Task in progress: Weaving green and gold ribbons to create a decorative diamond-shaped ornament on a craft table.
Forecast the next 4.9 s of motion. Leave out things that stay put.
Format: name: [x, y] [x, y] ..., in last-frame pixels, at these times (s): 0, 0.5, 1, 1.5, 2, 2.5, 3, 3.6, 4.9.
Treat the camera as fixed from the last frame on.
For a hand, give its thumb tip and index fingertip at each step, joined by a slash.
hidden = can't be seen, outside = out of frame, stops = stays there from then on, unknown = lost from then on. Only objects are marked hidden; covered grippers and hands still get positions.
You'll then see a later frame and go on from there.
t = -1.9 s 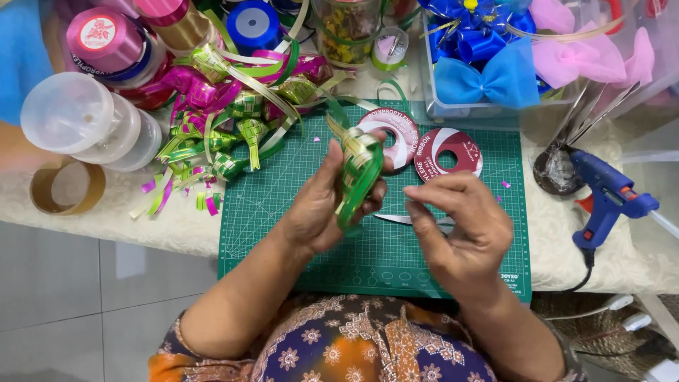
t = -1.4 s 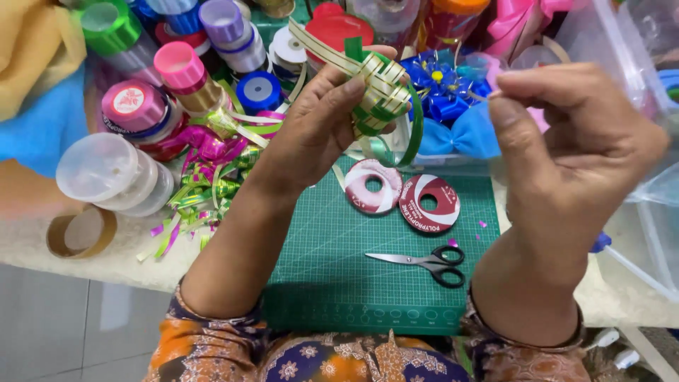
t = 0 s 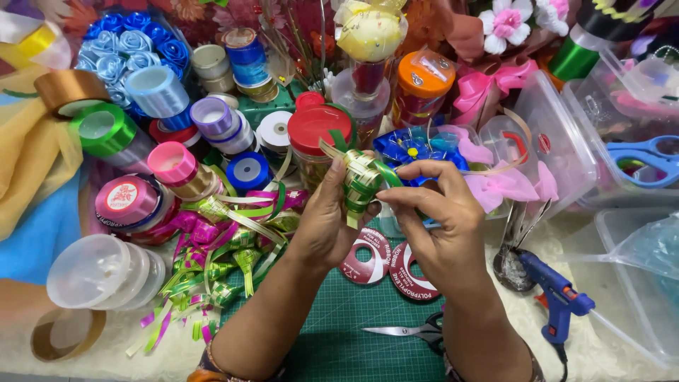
green and gold woven ribbon ornament: [361, 178] [365, 190] [362, 197] [359, 212] [361, 217] [352, 213] [352, 207] [354, 203] [333, 202]
left hand: [338, 159]/[369, 154] [350, 163]/[384, 164] [339, 171]/[382, 166] [340, 191]/[387, 184] [350, 196]/[390, 182] [335, 185]/[382, 180] [336, 175]/[380, 174] [333, 181]/[373, 169] [312, 166]/[356, 175]
right hand: [393, 197]/[380, 193] [406, 210]/[411, 180] [399, 215]/[392, 200] [385, 257]/[387, 210] [381, 238]/[398, 214] [388, 252]/[402, 207] [387, 236]/[377, 236] [366, 227]/[363, 203] [368, 281]/[372, 285]

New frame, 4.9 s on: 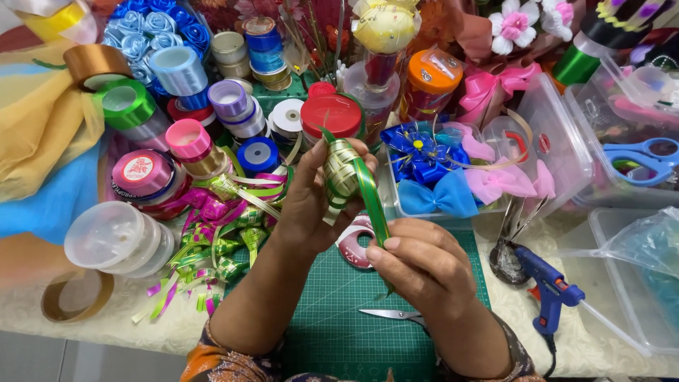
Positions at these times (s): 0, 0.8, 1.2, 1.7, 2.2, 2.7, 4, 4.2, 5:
green and gold woven ribbon ornament: [343, 172] [356, 178] [356, 177] [346, 168] [350, 161] [350, 161] [372, 176] [368, 178] [382, 187]
left hand: [325, 140]/[365, 150] [339, 143]/[378, 158] [339, 142]/[377, 158] [328, 139]/[371, 144] [320, 138]/[363, 129] [316, 142]/[355, 124] [398, 196]/[380, 143] [399, 193]/[383, 146] [408, 200]/[391, 166]
right hand: [371, 247]/[376, 247] [393, 253]/[407, 251] [387, 237]/[396, 231] [379, 197]/[386, 191] [351, 205]/[356, 202] [376, 194]/[378, 195] [406, 188]/[416, 184] [400, 202]/[420, 194] [432, 183]/[422, 189]

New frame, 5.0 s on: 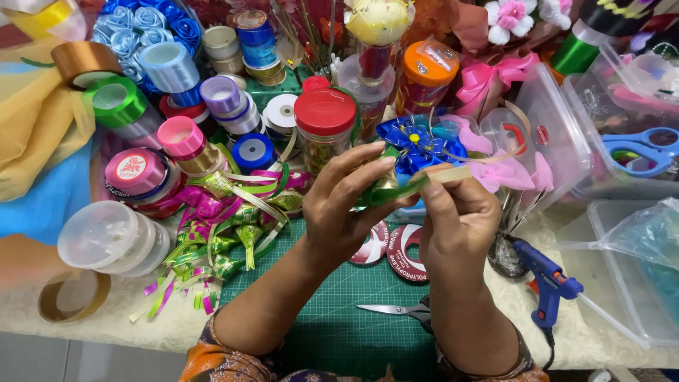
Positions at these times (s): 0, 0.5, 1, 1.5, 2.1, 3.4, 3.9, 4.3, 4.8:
green and gold woven ribbon ornament: [377, 184] [378, 186] [379, 191] [397, 221] [383, 220] [392, 229] [376, 213] [346, 179] [347, 182]
left hand: [403, 197]/[385, 162] [404, 193]/[389, 156] [403, 199]/[404, 173] [403, 210]/[424, 195] [383, 178]/[408, 193] [399, 207]/[416, 215] [382, 177]/[403, 190] [327, 146]/[357, 143] [323, 153]/[354, 156]
right hand: [427, 179]/[417, 184] [448, 189]/[405, 183] [407, 191]/[413, 173] [419, 182]/[391, 179] [409, 211]/[413, 202] [387, 190]/[405, 169] [404, 167]/[407, 153] [371, 210]/[381, 173] [374, 198]/[384, 171]

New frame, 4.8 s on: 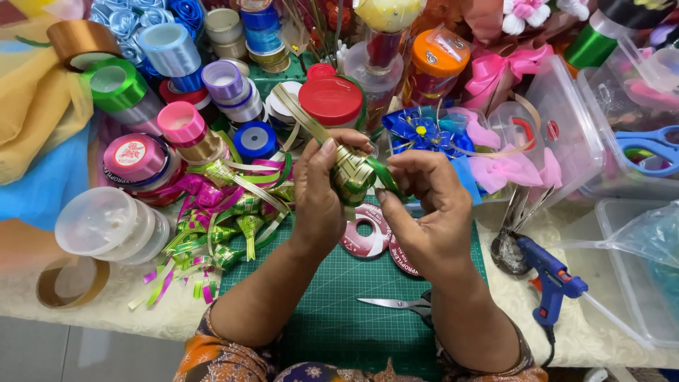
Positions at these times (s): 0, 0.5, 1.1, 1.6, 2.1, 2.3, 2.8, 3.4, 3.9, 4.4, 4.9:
green and gold woven ribbon ornament: [354, 174] [371, 171] [382, 170] [384, 167] [385, 167] [385, 167] [385, 167] [375, 160] [379, 163] [369, 159] [369, 159]
left hand: [331, 143]/[363, 147] [342, 164]/[376, 130] [382, 197]/[400, 130] [381, 193]/[400, 132] [390, 193]/[399, 130] [388, 193]/[400, 131] [395, 181]/[396, 134] [385, 177]/[385, 127] [389, 181]/[390, 130] [380, 175]/[381, 124] [378, 176]/[380, 124]
right hand: [382, 192]/[394, 164] [395, 181]/[405, 154] [412, 176]/[421, 155] [416, 175]/[417, 166] [408, 177]/[415, 166] [415, 176]/[417, 166] [409, 178]/[418, 160] [473, 225]/[464, 197] [444, 207]/[456, 207] [395, 248]/[398, 225] [433, 253]/[433, 237]

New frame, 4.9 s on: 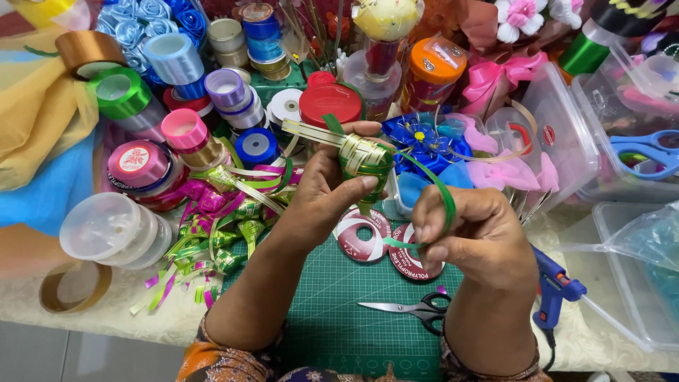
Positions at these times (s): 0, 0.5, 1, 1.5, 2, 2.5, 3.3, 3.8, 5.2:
green and gold woven ribbon ornament: [366, 163] [373, 169] [377, 171] [379, 173] [378, 174] [377, 174] [375, 172] [377, 174] [385, 177]
left hand: [376, 180]/[377, 130] [376, 188]/[385, 137] [380, 195]/[389, 141] [384, 195]/[394, 140] [384, 195]/[392, 140] [384, 198]/[389, 138] [374, 191]/[391, 136] [384, 185]/[393, 141] [395, 184]/[398, 144]
right hand: [429, 255]/[429, 239] [426, 235]/[433, 220] [426, 213]/[435, 204] [431, 205]/[445, 192] [427, 204]/[438, 192] [436, 209]/[438, 197] [431, 185]/[424, 183] [413, 185]/[413, 179] [411, 171]/[412, 174]

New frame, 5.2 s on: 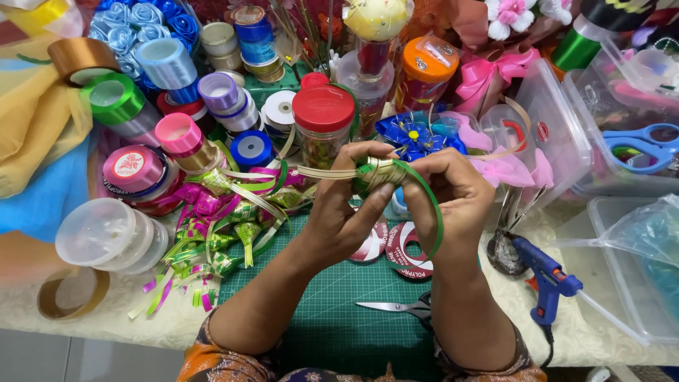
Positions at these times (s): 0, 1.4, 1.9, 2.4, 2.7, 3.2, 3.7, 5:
green and gold woven ribbon ornament: [377, 176] [376, 190] [384, 185] [383, 184] [381, 185] [379, 179] [377, 175] [352, 173]
left hand: [387, 183]/[389, 143] [403, 212]/[393, 161] [403, 210]/[400, 156] [405, 208]/[400, 154] [402, 206]/[397, 154] [393, 202]/[388, 147] [374, 191]/[387, 144] [338, 145]/[363, 145]
right hand: [403, 169]/[404, 173] [398, 170]/[406, 167] [415, 163]/[413, 161] [414, 167]/[413, 162] [413, 170]/[413, 163] [412, 172]/[426, 156] [447, 211]/[454, 196] [431, 222]/[427, 211]

